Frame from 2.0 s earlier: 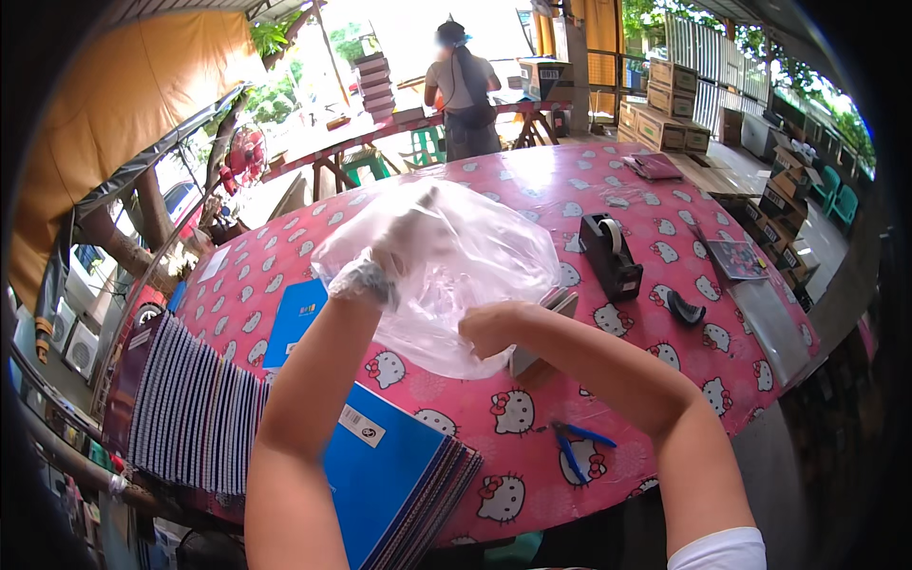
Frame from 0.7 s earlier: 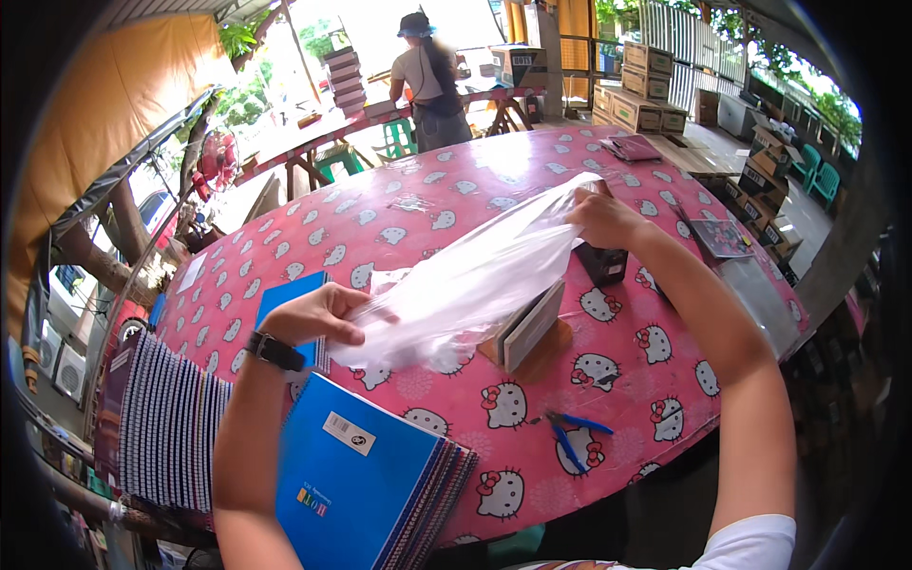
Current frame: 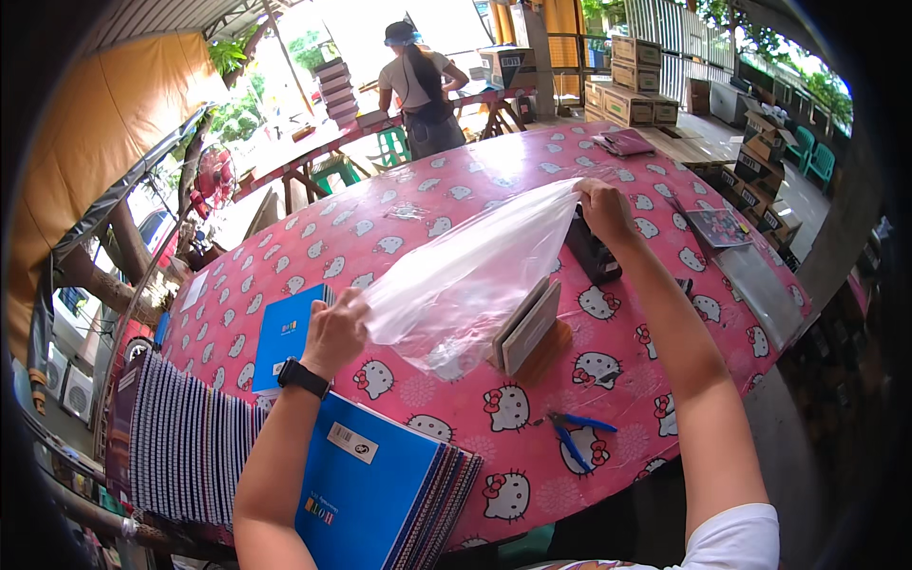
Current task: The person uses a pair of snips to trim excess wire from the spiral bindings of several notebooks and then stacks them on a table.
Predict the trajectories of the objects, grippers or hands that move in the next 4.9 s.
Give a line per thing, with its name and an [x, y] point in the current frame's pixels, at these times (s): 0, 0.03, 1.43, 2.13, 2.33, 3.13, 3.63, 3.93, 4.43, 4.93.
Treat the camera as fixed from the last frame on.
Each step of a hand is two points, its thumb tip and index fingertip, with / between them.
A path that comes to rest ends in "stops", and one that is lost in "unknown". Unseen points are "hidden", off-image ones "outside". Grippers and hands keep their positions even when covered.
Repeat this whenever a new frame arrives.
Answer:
translucent white plastic bag: [467, 278] [467, 280] [438, 273] [475, 250] [462, 222] [491, 248] [478, 266] [493, 255] stops
left hand: [363, 317]/[365, 317] [373, 322]/[371, 326] [315, 243]/[334, 241] [368, 243]/[387, 244] [349, 215]/[362, 218] [494, 284]/[488, 269] [408, 259]/[418, 248] [468, 257]/[473, 244] [464, 256]/[458, 250] [475, 314]/[490, 295]
right hand: [578, 194]/[574, 191] [577, 193]/[573, 191] [549, 201]/[540, 207] [563, 166]/[553, 157] [549, 147]/[542, 138] [533, 196]/[519, 182] [550, 291]/[533, 291] [527, 219]/[517, 214] [529, 252]/[520, 254] [509, 196]/[505, 207]

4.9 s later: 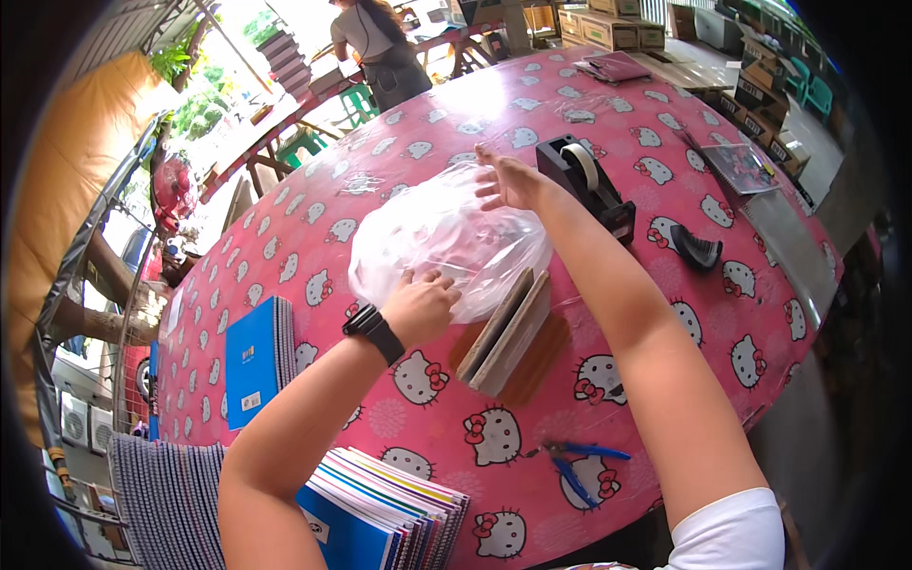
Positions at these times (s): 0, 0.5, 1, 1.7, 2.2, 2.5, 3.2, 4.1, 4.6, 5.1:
translucent white plastic bag: [449, 242] [430, 281] stops
blue-handled snips: [573, 459] [573, 459] [565, 450] [595, 511] [453, 536] [452, 540] [457, 564] [448, 543] [456, 537] [445, 539]
stack of large spiral notebooks with blue top cover: [363, 520] [363, 520] [363, 520] [350, 544] [357, 548] stops
left hand: [442, 314]/[459, 285] [393, 322]/[403, 287] outside [407, 524]/[390, 486] stops
right hand: [466, 151]/[467, 164] [548, 197]/[530, 207] [569, 474]/[584, 422] [612, 488]/[576, 487] [470, 541]/[459, 503] [472, 542]/[462, 507] [448, 559]/[448, 545] [468, 541]/[456, 506] [470, 540]/[471, 503] [465, 539]/[461, 510]

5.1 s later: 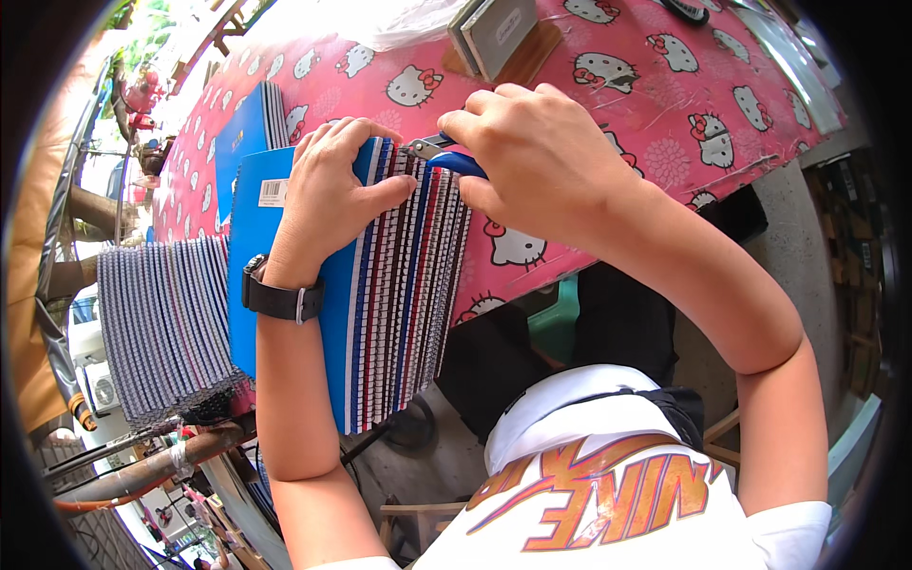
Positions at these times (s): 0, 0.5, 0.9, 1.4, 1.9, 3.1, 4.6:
blue-handled snips: [447, 154] [441, 168] [467, 157] [433, 161] [432, 163] [472, 213] [468, 227]
right hand: [474, 176]/[465, 131] [445, 191]/[472, 191] [466, 185]/[473, 170] [464, 176]/[454, 163] [454, 177]/[462, 149] [438, 185]/[438, 215] [434, 185]/[431, 214]

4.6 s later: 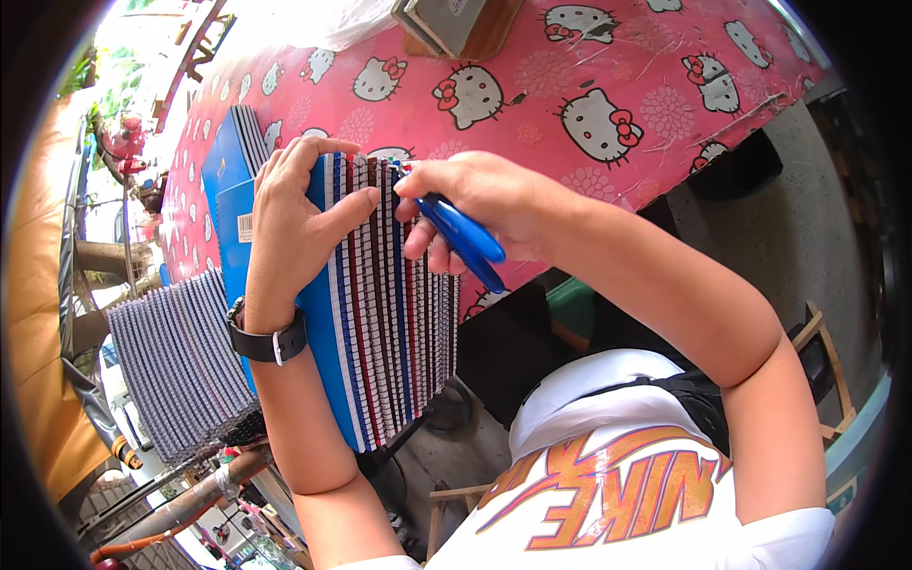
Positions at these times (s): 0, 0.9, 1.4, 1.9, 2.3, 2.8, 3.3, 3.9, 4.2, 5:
blue-handled snips: [449, 225] [462, 190] [443, 199] [457, 189] [441, 192] [470, 188] [444, 189] [464, 190] [458, 188] [473, 198]
right hand: [401, 189]/[408, 218] [482, 217]/[452, 163] [447, 215]/[434, 196] [478, 216]/[460, 173] [470, 214]/[454, 183] [481, 212]/[467, 171] [465, 218]/[454, 179] [482, 209]/[474, 174] [481, 206]/[469, 172] [461, 207]/[464, 186]

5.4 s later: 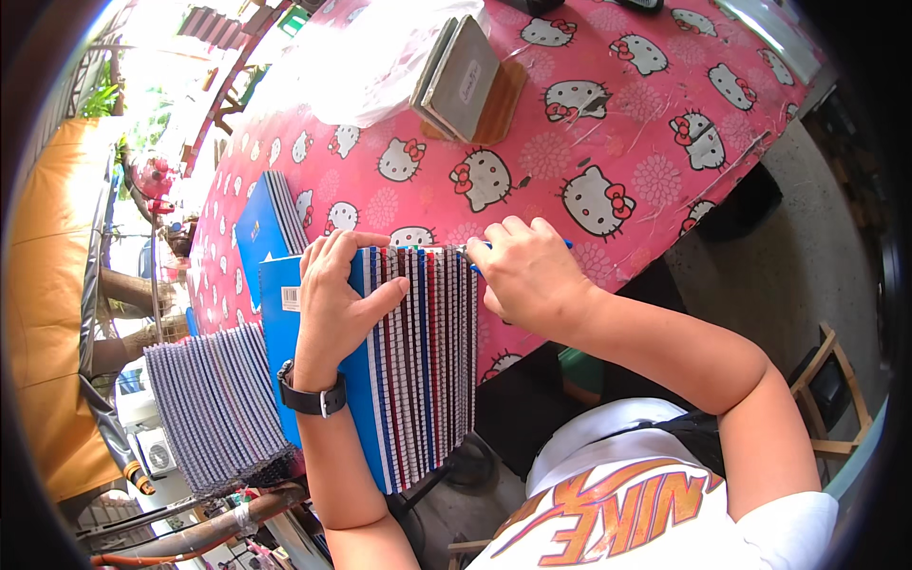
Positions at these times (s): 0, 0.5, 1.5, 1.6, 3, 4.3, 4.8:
blue-handled snips: [476, 259] [501, 268] [484, 263] [484, 263] [505, 269] [498, 265] [508, 263]

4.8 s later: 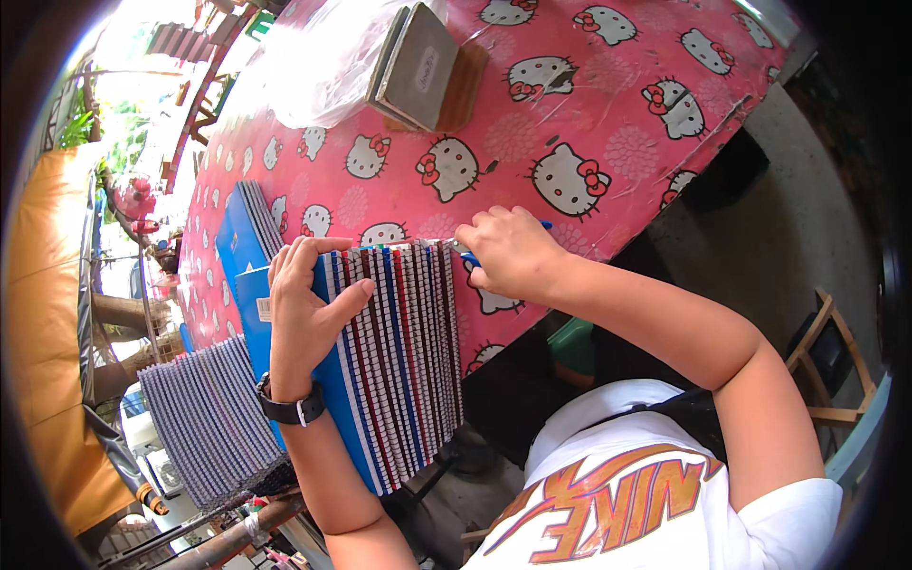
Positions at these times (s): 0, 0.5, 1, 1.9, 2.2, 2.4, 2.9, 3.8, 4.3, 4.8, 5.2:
blue-handled snips: [469, 256] [480, 281] [468, 243] [592, 162] [596, 170] stops
stack of large spiral notebooks with blue top cover: [352, 358] [353, 358] [353, 359] [355, 345] [354, 344] [351, 337] [362, 308] [380, 239] [396, 241] [381, 268] [371, 324]
left hand: [366, 287]/[342, 248] [368, 286]/[342, 248] [367, 286]/[341, 248] [323, 500]/[315, 486] [406, 424]/[412, 396] [401, 421]/[407, 393] [443, 418]/[468, 394] [396, 349]/[401, 317] [333, 287]/[325, 266] unknown
right hand: [477, 269]/[474, 243] [457, 260]/[457, 274] [474, 267]/[471, 245] [588, 162]/[583, 126] [527, 296]/[520, 278] [469, 346]/[472, 324] [483, 256]/[486, 281] [446, 149]/[454, 163] [511, 249]/[510, 225] [494, 294]/[500, 236] [441, 255]/[422, 240]

